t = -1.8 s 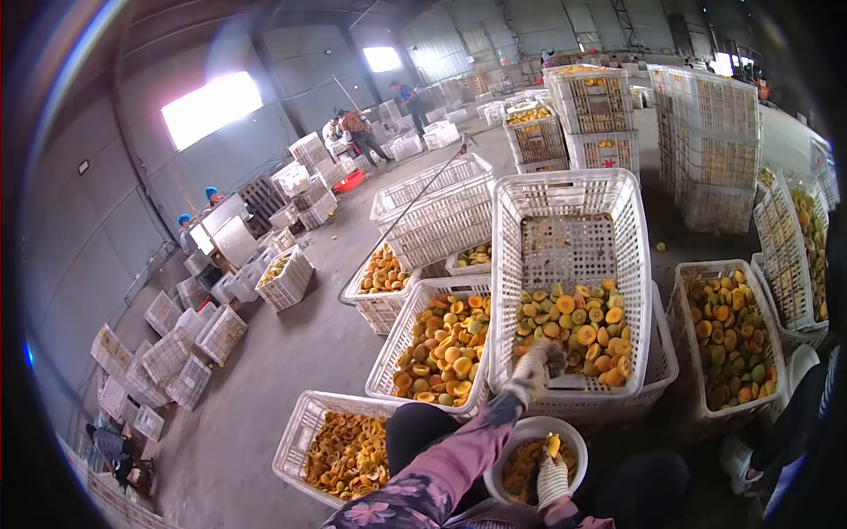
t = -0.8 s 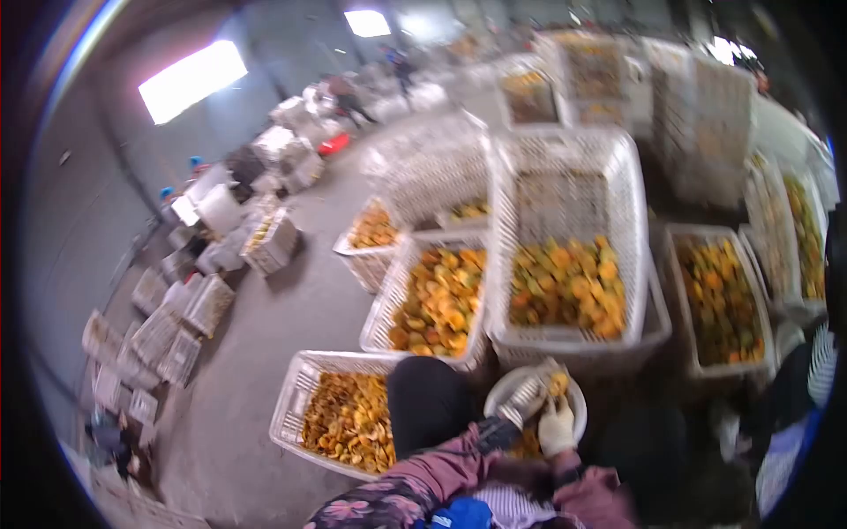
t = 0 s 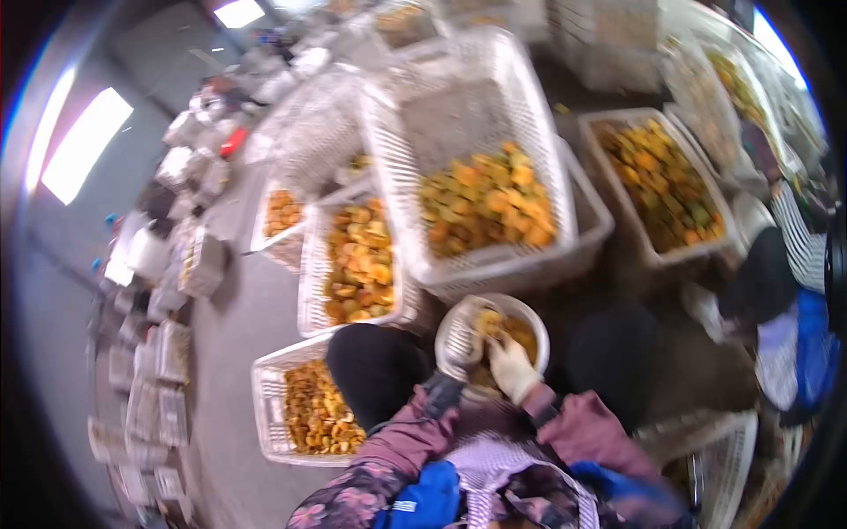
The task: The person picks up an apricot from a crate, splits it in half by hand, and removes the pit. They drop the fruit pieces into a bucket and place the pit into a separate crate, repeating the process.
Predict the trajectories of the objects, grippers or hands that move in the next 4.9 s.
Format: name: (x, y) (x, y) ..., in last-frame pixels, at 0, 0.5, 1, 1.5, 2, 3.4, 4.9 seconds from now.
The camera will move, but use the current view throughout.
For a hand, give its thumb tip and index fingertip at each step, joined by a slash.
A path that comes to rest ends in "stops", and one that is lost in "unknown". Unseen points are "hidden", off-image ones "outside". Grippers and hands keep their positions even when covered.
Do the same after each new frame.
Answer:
metal pitting tool with dark handle: (491, 345) (489, 340) (493, 342) (472, 353) (484, 326) (508, 317) (479, 358)
apricot half: (488, 323) (482, 324) (489, 326) (469, 321) hidden hidden hidden
apricot half: hidden hidden hidden hidden hidden (510, 290) (486, 343)
left hand: (487, 322)/(493, 308) (466, 313)/(487, 312) (480, 327)/(467, 301) (445, 302)/(463, 300) (467, 249)/(462, 241) (496, 288)/(510, 279) (486, 313)/(492, 329)
right hand: (490, 342)/(488, 334) (491, 336)/(483, 349) (483, 346)/(476, 339) (475, 355)/(472, 376) (483, 323)/(477, 343) (501, 317)/(502, 308) (473, 356)/(465, 367)

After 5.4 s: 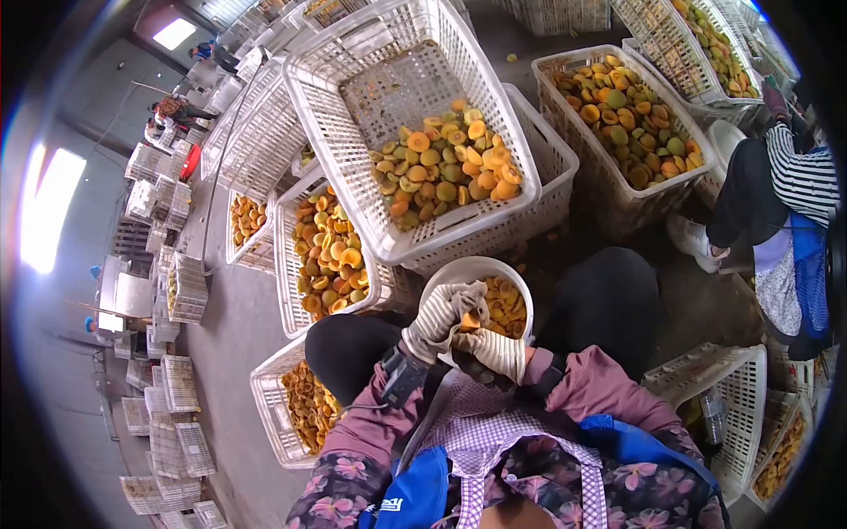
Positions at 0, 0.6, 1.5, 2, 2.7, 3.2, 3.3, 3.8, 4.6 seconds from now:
metal pitting tool with dark handle: (461, 336) (480, 291) (467, 304) (461, 315) (460, 329) (469, 297) (473, 299) (471, 302) (472, 312)
apricot half: hidden hidden (460, 283) (458, 299) (369, 262) hidden hidden hidden hidden
apricot half: hidden hidden (453, 224) (453, 224) (453, 224) (441, 211) (438, 209) (468, 285) (473, 301)
left hand: (472, 285)/(476, 308) (507, 183)/(509, 171) (442, 276)/(454, 264) (440, 276)/(464, 286) (358, 267)/(371, 252) (438, 208)/(443, 204) (422, 194)/(426, 188) (447, 284)/(462, 275) (464, 296)/(457, 274)
right hand: (450, 332)/(456, 355) (481, 283)/(475, 305) (464, 305)/(466, 294) (459, 319)/(453, 312) (456, 320)/(463, 351) (471, 289)/(462, 302) (474, 289)/(464, 302) (465, 305)/(472, 296) (464, 319)/(476, 316)

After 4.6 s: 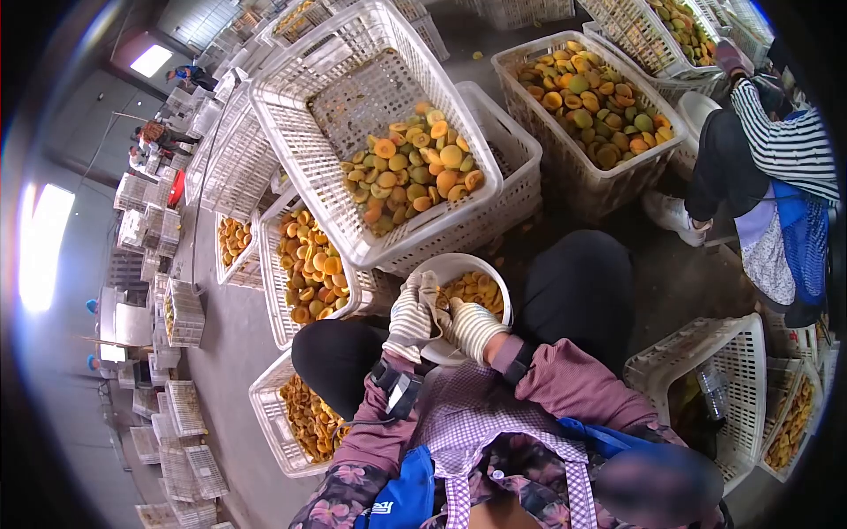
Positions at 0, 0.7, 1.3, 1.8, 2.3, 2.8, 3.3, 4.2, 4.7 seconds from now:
metal pitting tool with dark handle: (443, 307) (440, 312) (445, 305) (436, 330) (441, 293) (446, 294) (449, 287) (440, 299) (442, 303)
apricot half: (439, 296) (433, 299) (434, 289) (421, 313) hidden hidden hidden hidden hidden
left hand: (434, 292)/(426, 272) (412, 274)/(437, 285) (415, 277)/(427, 273) (401, 279)/(425, 283) (426, 184)/(424, 185) (421, 203)/(417, 198) (427, 209)/(421, 203) (412, 271)/(425, 267) (414, 277)/(430, 276)
right hand: (436, 314)/(450, 311) (436, 315)/(451, 309) (440, 312)/(448, 300) (425, 331)/(426, 345) (431, 295)/(432, 301) (437, 295)/(436, 300) (440, 285)/(441, 290) (434, 304)/(432, 299) (434, 306)/(435, 304)

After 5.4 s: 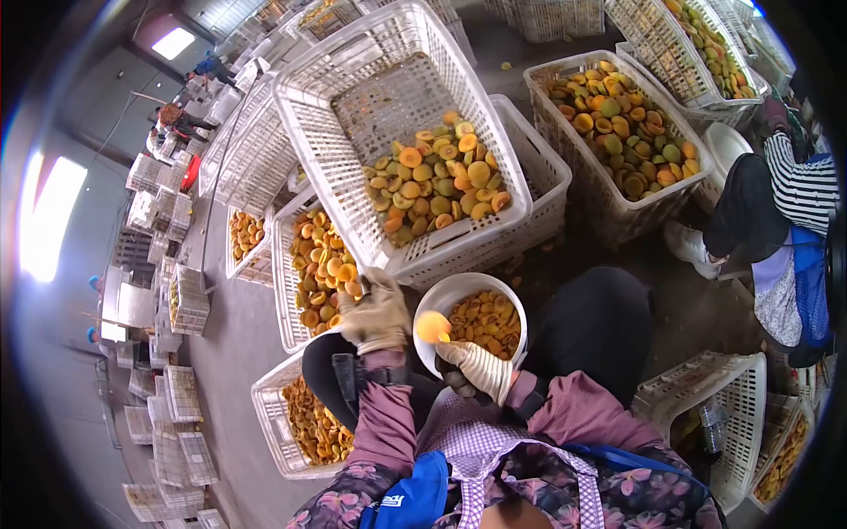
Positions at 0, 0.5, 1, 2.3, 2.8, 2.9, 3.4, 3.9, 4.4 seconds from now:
metal pitting tool with dark handle: (442, 346) (447, 340) (455, 329) (458, 320) (449, 340) (443, 337) (456, 309) (463, 307) (461, 323)
apricot half: (431, 327) (451, 319) hidden hidden hidden hidden hidden hidden hidden
apricot half: hidden hidden hidden (450, 309) (448, 325) (428, 311) hidden hidden hidden
apricot half: hidden hidden hidden (407, 237) (407, 237) (407, 237) (429, 259) (456, 287) (452, 309)
left hand: (348, 284)/(361, 276) (451, 276)/(461, 302) (384, 231)/(385, 219) (426, 287)/(452, 293) (441, 292)/(456, 312) (410, 288)/(427, 302) (421, 229)/(415, 222) (438, 268)/(454, 268) (423, 280)/(445, 293)
right hand: (439, 344)/(443, 368) (441, 335)/(439, 354) (448, 338)/(453, 333) (454, 325)/(463, 302) (443, 341)/(437, 351) (443, 339)/(441, 359) (458, 310)/(452, 330) (457, 310)/(459, 302) (457, 329)/(459, 316)

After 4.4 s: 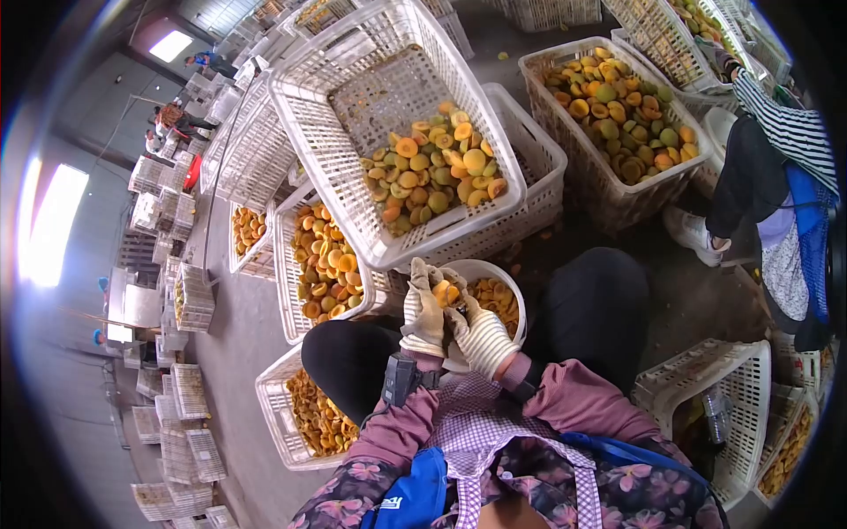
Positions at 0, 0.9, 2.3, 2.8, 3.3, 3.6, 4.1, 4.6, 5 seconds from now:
metal pitting tool with dark handle: (457, 308) (562, 241) (453, 331) (466, 305) (470, 297) (461, 299) (456, 318) (452, 309) (456, 297)
apricot half: (446, 292) hidden (443, 310) hidden hidden hidden hidden hidden hidden
apricot half: hidden hidden hidden hidden (442, 211) (450, 281) (455, 301) hidden hidden
left hand: (416, 264)/(439, 277) (460, 291)/(459, 281) (423, 291)/(439, 291) (427, 168)/(434, 163) (432, 209)/(439, 197) (426, 269)/(448, 263) (443, 281)/(460, 294) (377, 196)/(391, 186) (454, 207)/(452, 195)
right hand: (452, 313)/(454, 302) (570, 235)/(544, 255) (445, 340)/(451, 333) (457, 309)/(459, 310) (460, 299)/(462, 298) (455, 302)/(462, 294) (449, 328)/(446, 325) (453, 307)/(449, 331) (453, 299)/(448, 317)

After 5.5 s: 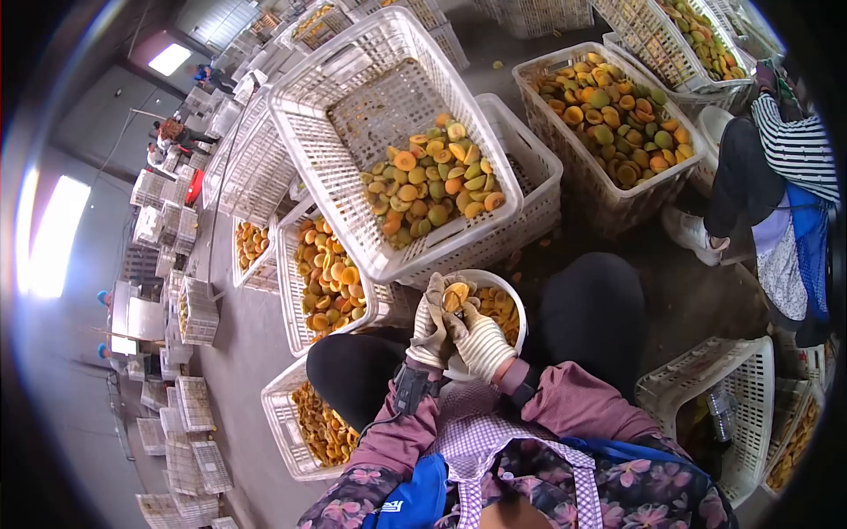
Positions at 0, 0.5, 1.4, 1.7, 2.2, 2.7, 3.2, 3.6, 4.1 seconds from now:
metal pitting tool with dark handle: (457, 313) (462, 316) (454, 322) (454, 303) (459, 311) (476, 282) (467, 308) (448, 334) (449, 310)
apricot half: (455, 296) (452, 303) (317, 260) hidden hidden hidden hidden hidden hidden
apricot half: hidden hidden hidden hidden hidden (462, 261) (456, 293) (453, 316) hidden
left hand: (436, 281)/(458, 280) (430, 291)/(450, 285) (329, 255)/(344, 240) (449, 219)/(445, 207) (436, 224)/(417, 211) (470, 271)/(471, 249) (432, 282)/(457, 282) (442, 296)/(462, 307) (404, 202)/(395, 192)
right hand: (452, 315)/(455, 306) (456, 323)/(458, 312) (457, 321)/(451, 343) (452, 306)/(448, 325) (455, 314)/(453, 332) (468, 286)/(464, 282) (460, 314)/(460, 306) (447, 333)/(442, 339) (450, 313)/(446, 336)

